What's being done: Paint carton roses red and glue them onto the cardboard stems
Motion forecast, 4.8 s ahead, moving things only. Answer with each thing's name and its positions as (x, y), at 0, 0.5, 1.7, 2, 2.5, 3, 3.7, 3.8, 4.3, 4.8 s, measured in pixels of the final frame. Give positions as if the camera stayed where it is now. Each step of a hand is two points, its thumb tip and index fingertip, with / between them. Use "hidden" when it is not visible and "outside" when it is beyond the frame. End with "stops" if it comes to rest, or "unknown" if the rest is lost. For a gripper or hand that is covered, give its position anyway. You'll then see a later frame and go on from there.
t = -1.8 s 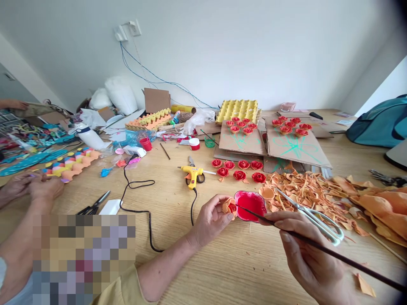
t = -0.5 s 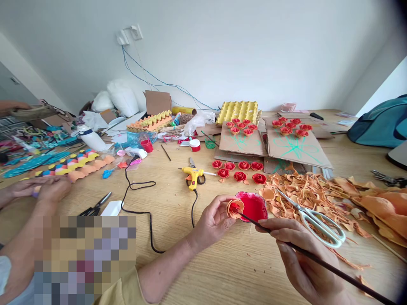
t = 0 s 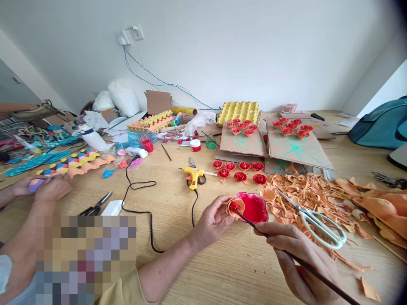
orange carton rose with red paint: (235, 208) (235, 207) (234, 212) (234, 214) (233, 212) (234, 210) (235, 209) (236, 211) (235, 222) (234, 224)
long dark paintbrush: (297, 259) (312, 258) (326, 240) (325, 238) (331, 226) (310, 213) (297, 207) (310, 207) (324, 240) (323, 248)
left hand: (236, 217)/(236, 200) (233, 214)/(236, 197) (236, 218)/(238, 204) (236, 220)/(239, 207) (226, 207)/(236, 203) (228, 211)/(236, 202) (232, 216)/(237, 199) (232, 216)/(237, 201) (228, 214)/(239, 222) (228, 215)/(238, 225)
right hand: (275, 253)/(266, 245) (280, 244)/(269, 241) (284, 231)/(282, 229) (285, 230)/(284, 228) (294, 221)/(294, 217) (280, 218)/(273, 213) (277, 217)/(275, 217) (283, 217)/(281, 215) (292, 233)/(287, 235) (282, 239)/(274, 237)

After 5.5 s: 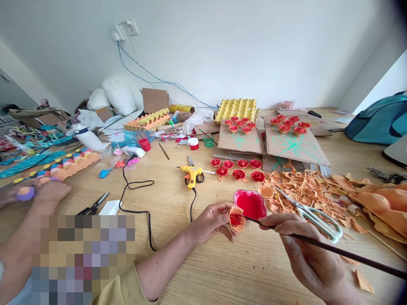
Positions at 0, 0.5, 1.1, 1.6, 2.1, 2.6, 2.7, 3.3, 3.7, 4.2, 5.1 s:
orange carton rose with red paint: (236, 219) (236, 214) (234, 211) (235, 213) (234, 207) (234, 210) (234, 210) (227, 200) (226, 202) (228, 204) (236, 214)
long dark paintbrush: (321, 245) (321, 244) (321, 250) (287, 258) (293, 256) (311, 257) (313, 257) (328, 220) (301, 209) (298, 205) (325, 258)
left hand: (230, 219)/(240, 215) (231, 218)/(237, 204) (232, 219)/(235, 201) (236, 223)/(235, 203) (236, 223)/(230, 196) (238, 223)/(237, 202) (239, 224)/(237, 203) (237, 216)/(228, 192) (236, 215)/(227, 192) (238, 218)/(230, 195) (238, 228)/(239, 205)
right hand: (283, 236)/(276, 234) (286, 233)/(280, 232) (284, 238)/(277, 235) (277, 249)/(262, 246) (278, 253)/(268, 245) (278, 247)/(277, 242) (277, 243)/(276, 240) (281, 218)/(275, 211) (274, 215)/(269, 214) (277, 214)/(273, 214) (275, 234)/(264, 230)

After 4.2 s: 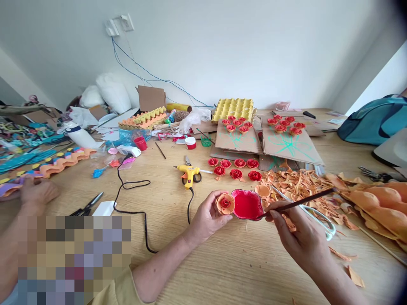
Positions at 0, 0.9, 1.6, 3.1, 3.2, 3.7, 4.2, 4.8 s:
orange carton rose with red paint: (225, 203) (233, 214) (232, 213) (232, 211) (231, 211) (229, 207) stops
long dark paintbrush: (294, 204) (320, 255) (302, 254) (321, 252) (321, 251) (323, 250) (300, 219) (327, 219)
left hand: (235, 218)/(227, 195) (236, 227)/(237, 204) (239, 227)/(235, 204) (239, 226)/(232, 203) (239, 225)/(231, 202) (237, 223)/(230, 200) (235, 220)/(230, 197) (235, 222)/(231, 203)
right hand: (274, 213)/(270, 213) (272, 233)/(261, 229) (271, 236)/(260, 230) (277, 231)/(270, 229) (275, 231)/(268, 228) (275, 230)/(266, 227) (269, 219)/(264, 219) (279, 217)/(273, 216)

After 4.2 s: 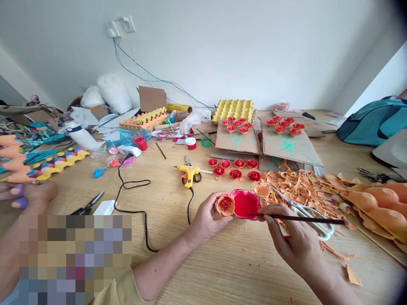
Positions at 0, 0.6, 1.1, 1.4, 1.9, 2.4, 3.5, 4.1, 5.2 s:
long dark paintbrush: (298, 219) (324, 218) (311, 251) (309, 251) (301, 250) (294, 251) (297, 218) (282, 211) (285, 253)
left hand: (234, 219)/(229, 197) (235, 221)/(231, 203) (237, 225)/(235, 204) (236, 223)/(233, 202) (236, 224)/(235, 204) (236, 223)/(233, 203) (230, 212)/(225, 194) (234, 214)/(227, 196) (232, 220)/(233, 202)
right hand: (267, 219)/(262, 218) (277, 216)/(271, 215) (272, 230)/(263, 227) (272, 231)/(261, 231) (271, 235)/(260, 231) (269, 237)/(258, 232) (268, 218)/(258, 211) (263, 216)/(258, 217) (268, 237)/(253, 233)

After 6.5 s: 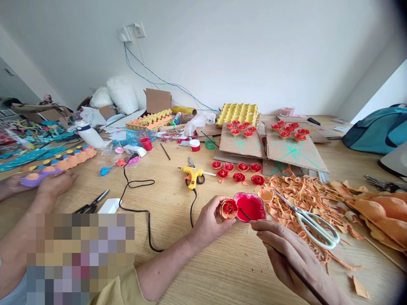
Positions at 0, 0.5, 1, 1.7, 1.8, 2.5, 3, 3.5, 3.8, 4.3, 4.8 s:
orange carton rose with red paint: (229, 209) (228, 209) (228, 208) (226, 205) (226, 205) (224, 204) (226, 208) (226, 208) (224, 206) stops
long dark paintbrush: (283, 258) (285, 261) (301, 258) (309, 260) (317, 260) (294, 225) (324, 255) (321, 262) (323, 257) (316, 232) (302, 221)
right hand: (272, 246)/(256, 241) (269, 246)/(255, 242) (271, 242)/(260, 235) (274, 242)/(262, 236) (277, 240)/(265, 235) (269, 224)/(262, 222) (279, 233)/(271, 229) (273, 237)/(265, 234) (273, 235)/(265, 232) (275, 224)/(267, 218) (269, 220)/(263, 217)

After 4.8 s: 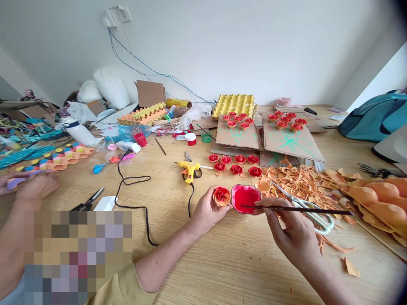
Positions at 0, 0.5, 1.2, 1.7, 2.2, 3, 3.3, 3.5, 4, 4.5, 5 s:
orange carton rose with red paint: (221, 197) (221, 198) (224, 202) (227, 206) (227, 206) (227, 205) (228, 206) (227, 206) (226, 204) (225, 204) (219, 198)
long dark paintbrush: (299, 209) (287, 204) (315, 234) (307, 252) (291, 254) (295, 252) (301, 252) (291, 253) (282, 253) (307, 250) (319, 236)
left hand: (234, 208)/(225, 192) (234, 208)/(225, 194) (234, 213)/(230, 198) (235, 218)/(234, 201) (234, 218)/(234, 201) (235, 217)/(234, 200) (234, 218)/(234, 201) (235, 218)/(234, 201) (235, 217)/(232, 200) (234, 216)/(232, 200) (234, 209)/(223, 194)
right hand: (266, 210)/(261, 207) (263, 209)/(260, 209) (273, 220)/(267, 217) (265, 230)/(255, 225) (264, 232)/(254, 229) (266, 231)/(256, 228) (268, 232)/(261, 227) (265, 234)/(254, 232) (263, 235)/(252, 235) (270, 231)/(262, 226) (270, 218)/(261, 212)

